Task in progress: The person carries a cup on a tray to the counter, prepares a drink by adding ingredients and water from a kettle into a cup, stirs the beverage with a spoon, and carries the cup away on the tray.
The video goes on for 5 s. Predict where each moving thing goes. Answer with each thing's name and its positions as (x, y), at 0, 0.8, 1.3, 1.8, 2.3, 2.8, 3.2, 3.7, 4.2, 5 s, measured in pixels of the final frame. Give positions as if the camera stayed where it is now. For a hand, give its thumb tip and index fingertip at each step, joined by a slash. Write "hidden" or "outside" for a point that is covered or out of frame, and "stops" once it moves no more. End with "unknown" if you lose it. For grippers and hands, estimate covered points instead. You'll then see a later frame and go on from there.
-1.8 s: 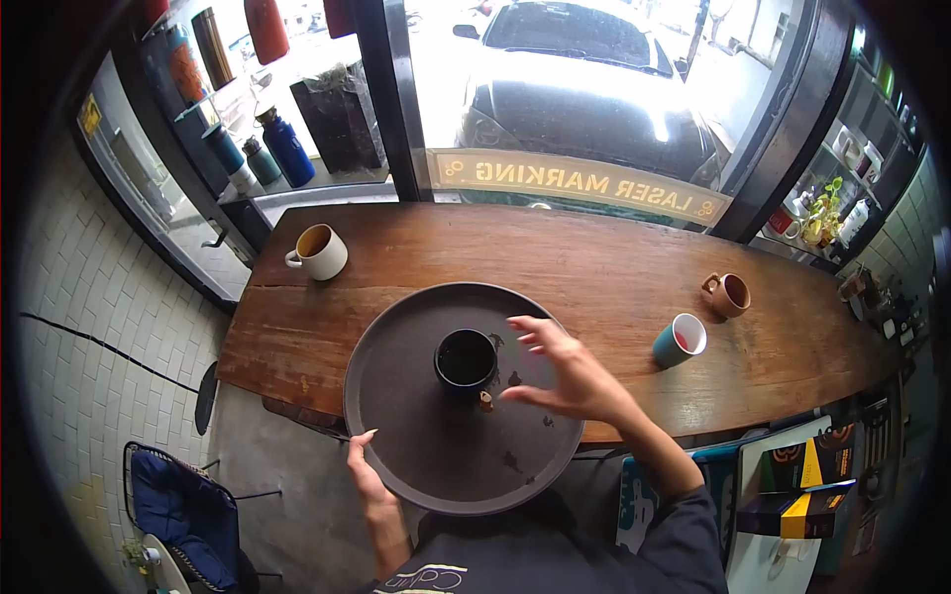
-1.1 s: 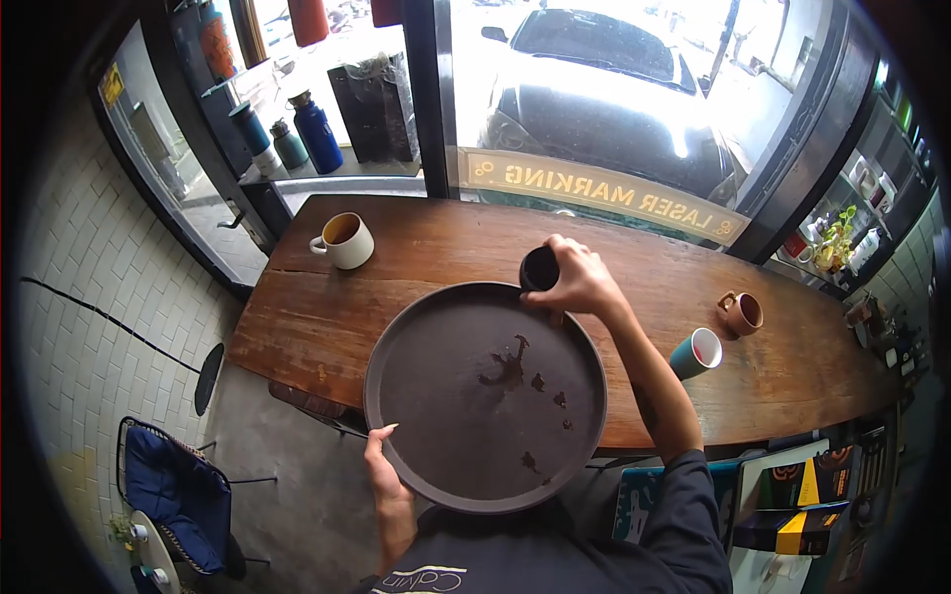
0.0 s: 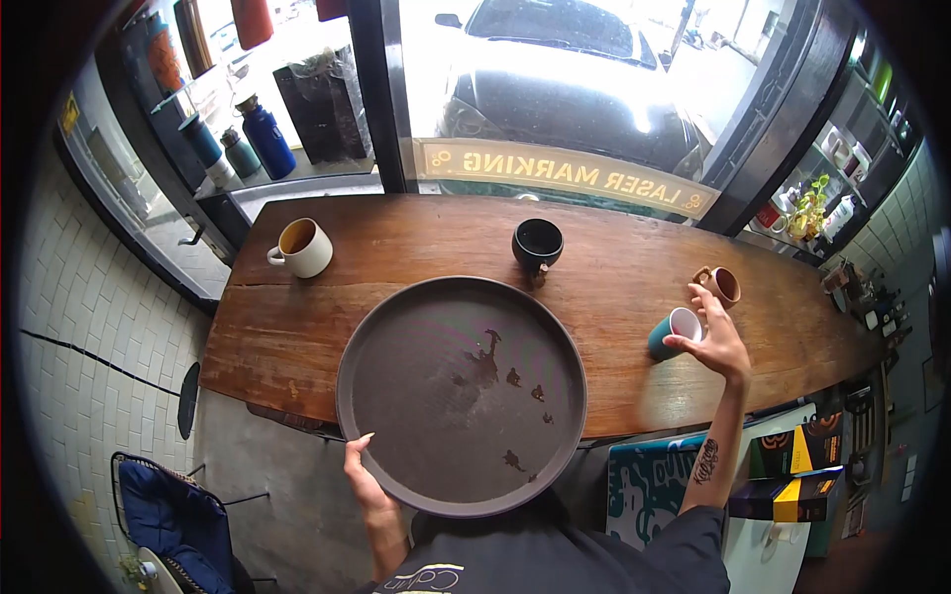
round dark brown serving tray: (462, 396) (460, 395) (461, 396) (461, 397) (454, 428) (330, 520) (287, 565) (282, 549) (275, 529) (328, 536)
teal cup with white inside: (676, 333) (490, 361) (455, 383) (451, 378) (430, 415) (319, 523) (291, 574) (239, 583) (234, 480) (373, 421)
left hand: (359, 436)/(374, 423) (357, 436)/(373, 424) (357, 435)/(377, 421) (343, 430)/(366, 413) (345, 468)/(355, 452) (282, 567)/(297, 553) outside outside (259, 573)/(272, 571) (297, 567)/(312, 570)
right hand: (665, 338)/(690, 288) (479, 396)/(480, 334) (452, 419)/(445, 347) (569, 336)/(575, 334) (546, 361)/(557, 359) (374, 470)/(383, 437) outside/(232, 564) (259, 587)/(222, 573) (244, 492)/(226, 469) (361, 417)/(381, 415)

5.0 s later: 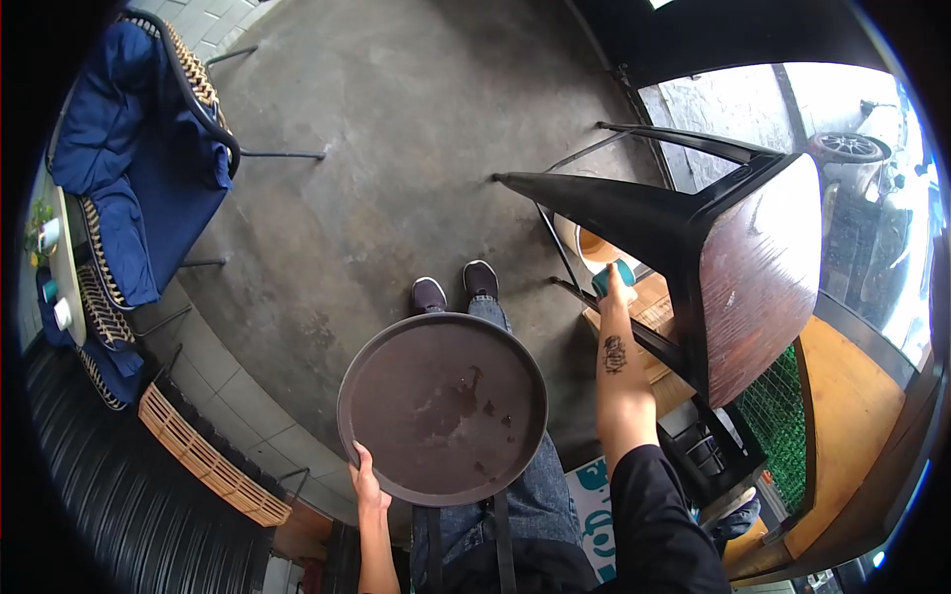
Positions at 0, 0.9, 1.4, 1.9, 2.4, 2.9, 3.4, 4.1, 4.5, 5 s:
round dark brown serving tray: (443, 408) (455, 399) (424, 393) (270, 512) (177, 552) (126, 494) (95, 474) (179, 546) (256, 593) outside
teal cup with white inside: (612, 279) (642, 271) (508, 494) (259, 589) (186, 558) (134, 502) (102, 482) (183, 548) (256, 592) outside
left hand: (356, 442)/(362, 430) (372, 440)/(380, 430) (339, 457)/(360, 430) (270, 560)/(283, 525) (233, 578)/(226, 548) (169, 547)/(172, 519) (129, 512)/(130, 491) (215, 571)/(216, 556) outside outside
right hand: (608, 260)/(620, 276) (619, 265)/(646, 260) (494, 501)/(511, 472) outside/(230, 582) (121, 533)/(96, 512) (76, 445)/(83, 428) unknown

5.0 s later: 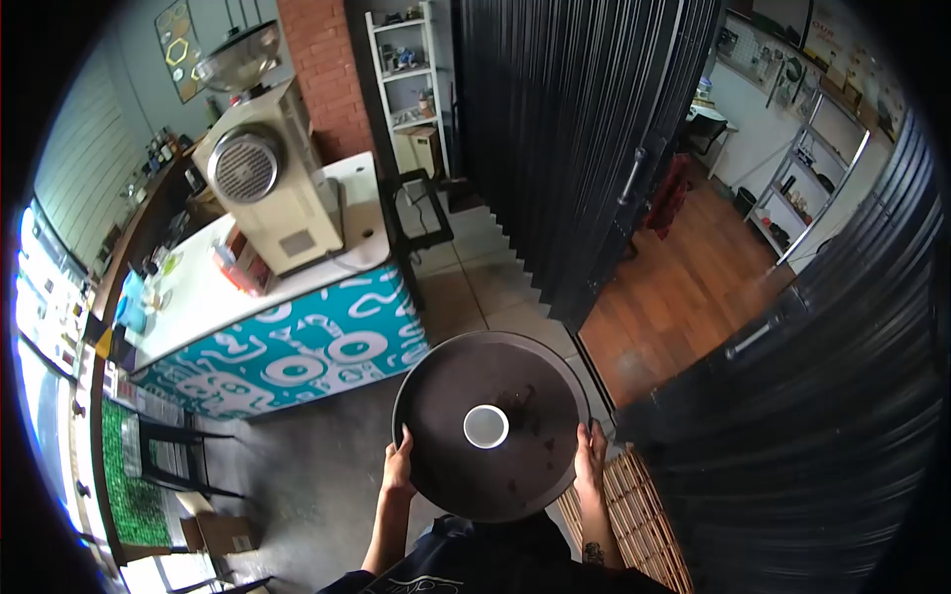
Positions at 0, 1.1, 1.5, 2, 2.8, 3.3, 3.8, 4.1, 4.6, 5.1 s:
round dark brown serving tray: (492, 426) (491, 149) (453, 123) (383, 115) (303, 141) (279, 152) stops
teal cup with white inside: (486, 426) (487, 141) (449, 115) (383, 108) (298, 137) (275, 148) (273, 148) (275, 143) (275, 143) (253, 152)
left hand: (404, 423)/(421, 433) (445, 155)/(451, 163) (414, 133)/(422, 138) (363, 129)/(371, 132) (282, 157)/(291, 162) (266, 165)/(267, 172) (265, 170)/(267, 176) (267, 169)/(268, 176) (266, 164)/(267, 173) (250, 164)/(248, 172)
right hand: (580, 423)/(578, 418) (535, 149)/(548, 155) (492, 120)/(491, 124) (407, 99)/(412, 104) (324, 129)/(327, 132) (299, 139)/(301, 141) (294, 138)/(295, 133) (280, 141)/(282, 135) (274, 149)/(276, 143) (254, 158)/(254, 154)

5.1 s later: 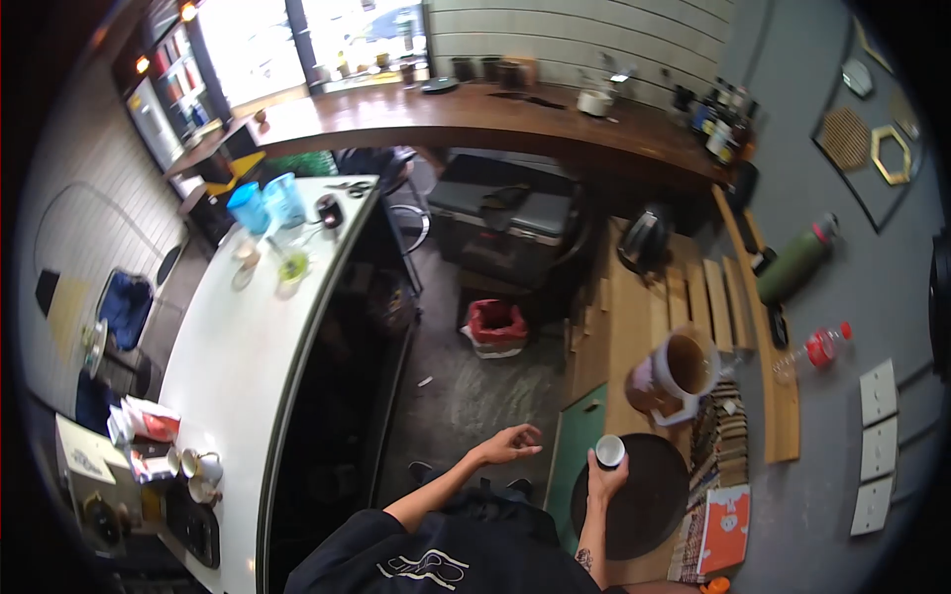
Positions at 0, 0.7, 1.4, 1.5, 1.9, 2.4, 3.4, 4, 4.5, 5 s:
teal cup with white inside: (609, 451) (304, 404) (247, 372) (240, 372) (227, 392) (199, 404) (177, 403) stops
white mug with gold handle: (199, 465) (199, 465) (199, 465) (199, 465) (199, 465) (199, 465) (199, 465) (195, 462) (189, 429) (181, 427)
left hand: (538, 452)/(538, 437) (320, 421)/(300, 387) (264, 371)/(241, 368) (257, 367)/(235, 370) (241, 383)/(220, 393) (212, 397)/(191, 408) (178, 409)/(164, 423) (196, 452)/(178, 460) (193, 423)/(173, 425) (183, 422)/(168, 427)
right hand: (591, 451)/(613, 447) (299, 423)/(298, 389) (263, 373)/(253, 349) (263, 356)/(255, 339) (250, 353)/(253, 354) (240, 368)/(244, 370) stops

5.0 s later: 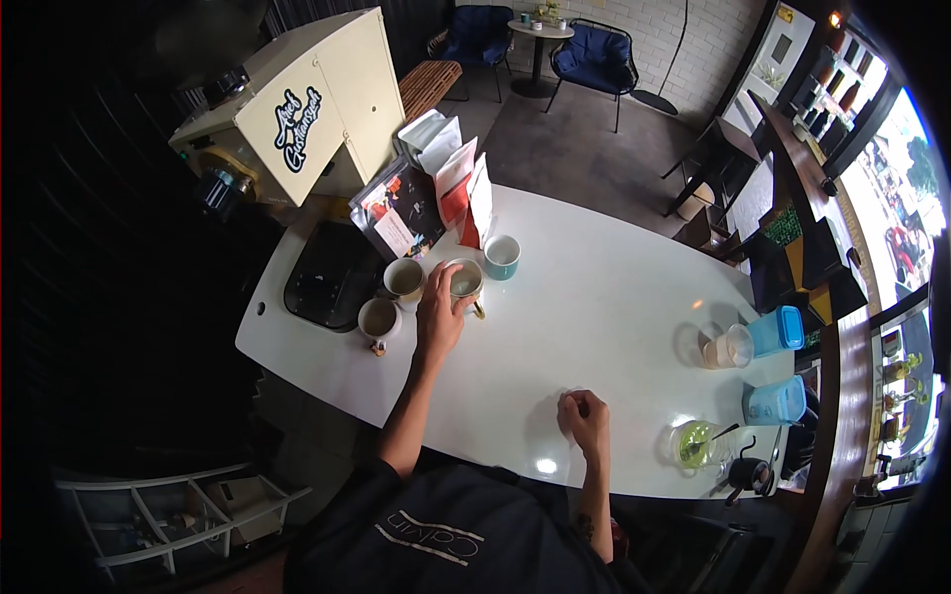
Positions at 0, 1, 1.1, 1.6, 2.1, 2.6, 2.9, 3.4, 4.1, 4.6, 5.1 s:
teal cup with white inside: (502, 257) (502, 257) (502, 257) (502, 257) (502, 257) (502, 257) (502, 257) (502, 257) (502, 262) (514, 294) (520, 301)
white mug with gold handle: (464, 282) (463, 275) (463, 275) (467, 283) (469, 299) (437, 308) (424, 305) (435, 301) stops
white mug with gold handle: (404, 281) (404, 281) (404, 281) (416, 272) (426, 262) stops
pinkish beige cup with wooden handle: (379, 321) (379, 321) (379, 321) (379, 321) (379, 321) (379, 320) (383, 315) (398, 301) stops
left hand: (471, 295)/(456, 266) (402, 313)/(371, 277) (408, 305)/(377, 270) (422, 293)/(396, 259) (432, 283)/(402, 250) (395, 337)/(362, 299) (399, 332)/(367, 295) (407, 336)/(364, 294) (428, 331)/(377, 284) (431, 331)/(391, 285) (440, 328)/(401, 282)
right hand: (570, 396)/(568, 397) (483, 337)/(489, 318) (468, 320)/(476, 302) (471, 311)/(476, 321) (473, 329)/(475, 337) (450, 335)/(454, 344) (439, 329)/(444, 339) (471, 308)/(477, 287) (493, 277)/(500, 237) (507, 309)/(512, 266) (512, 318)/(520, 275)

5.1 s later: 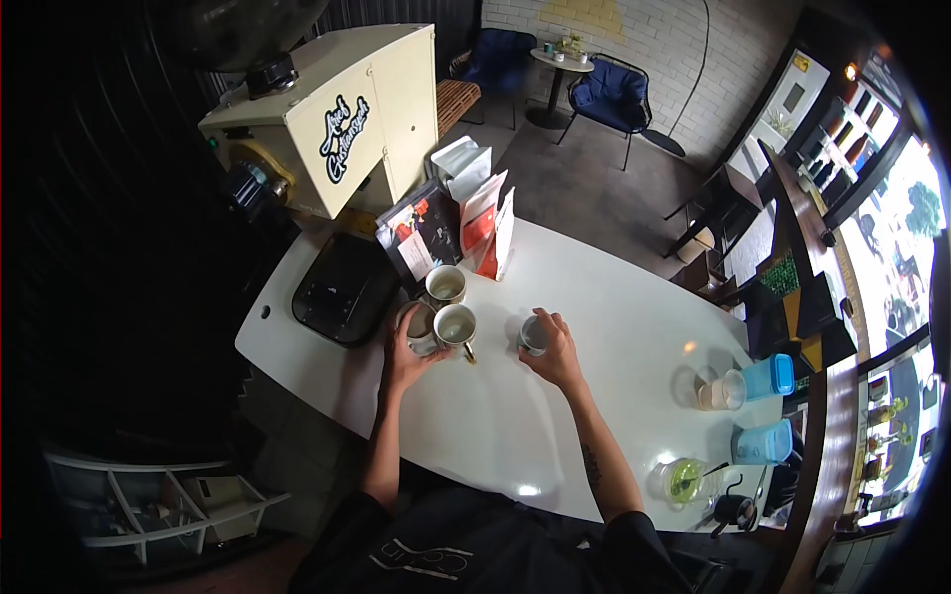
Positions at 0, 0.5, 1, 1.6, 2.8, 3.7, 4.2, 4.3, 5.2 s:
teal cup with white inside: (533, 336) (539, 354) (564, 404) (564, 405) (397, 386) (401, 375) (405, 369) (408, 365) (418, 333)
white mug with gold handle: (446, 285) (446, 285) (446, 285) (446, 285) (446, 285) (468, 280) (576, 339) (574, 340) (582, 341)
left hand: (453, 355)/(418, 305) (440, 357)/(409, 304) (537, 422)/(535, 366) (570, 426)/(573, 386) (423, 395)/(398, 365) (425, 378)/(393, 353) (431, 375)/(402, 349) (433, 373)/(406, 345) (431, 357)/(431, 319)
right hand: (524, 351)/(535, 310) (528, 369)/(541, 329) (570, 436)/(606, 396) (607, 459)/(610, 447) (495, 347)/(495, 337) (460, 297)/(468, 259) (569, 353)/(587, 319) (564, 347)/(584, 309) (452, 348)/(469, 299)

